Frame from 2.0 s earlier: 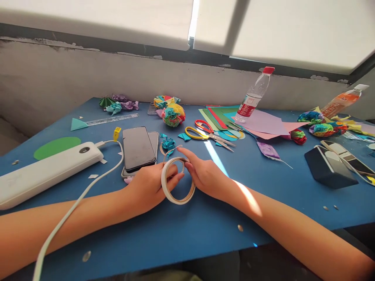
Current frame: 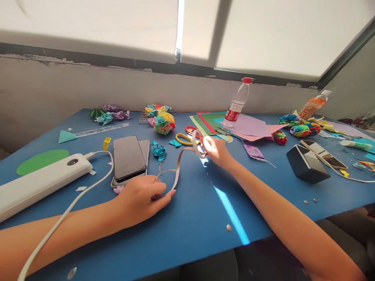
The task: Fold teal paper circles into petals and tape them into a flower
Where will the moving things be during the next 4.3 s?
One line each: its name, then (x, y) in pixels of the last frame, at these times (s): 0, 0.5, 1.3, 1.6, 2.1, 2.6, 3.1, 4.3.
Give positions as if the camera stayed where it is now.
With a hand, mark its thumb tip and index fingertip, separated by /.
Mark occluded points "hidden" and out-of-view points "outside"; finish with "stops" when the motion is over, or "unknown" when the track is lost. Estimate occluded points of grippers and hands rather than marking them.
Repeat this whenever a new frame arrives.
roll of white tape: (200, 144) (200, 146) (182, 185) (178, 174) (177, 173) (177, 172) (178, 173) (179, 180)
left hand: (170, 192)/(151, 202) (169, 189)/(167, 186) (172, 175)/(168, 186) (169, 171)/(165, 181) (168, 172)/(165, 181) (170, 174)/(167, 182) (164, 169)/(167, 176) (163, 172)/(168, 175)
right hand: (201, 139)/(206, 149) (197, 138)/(198, 148) (183, 155)/(178, 171) (178, 162)/(178, 163) (176, 162)/(177, 165) (176, 162)/(178, 167) (176, 163)/(178, 169) (174, 170)/(181, 181)

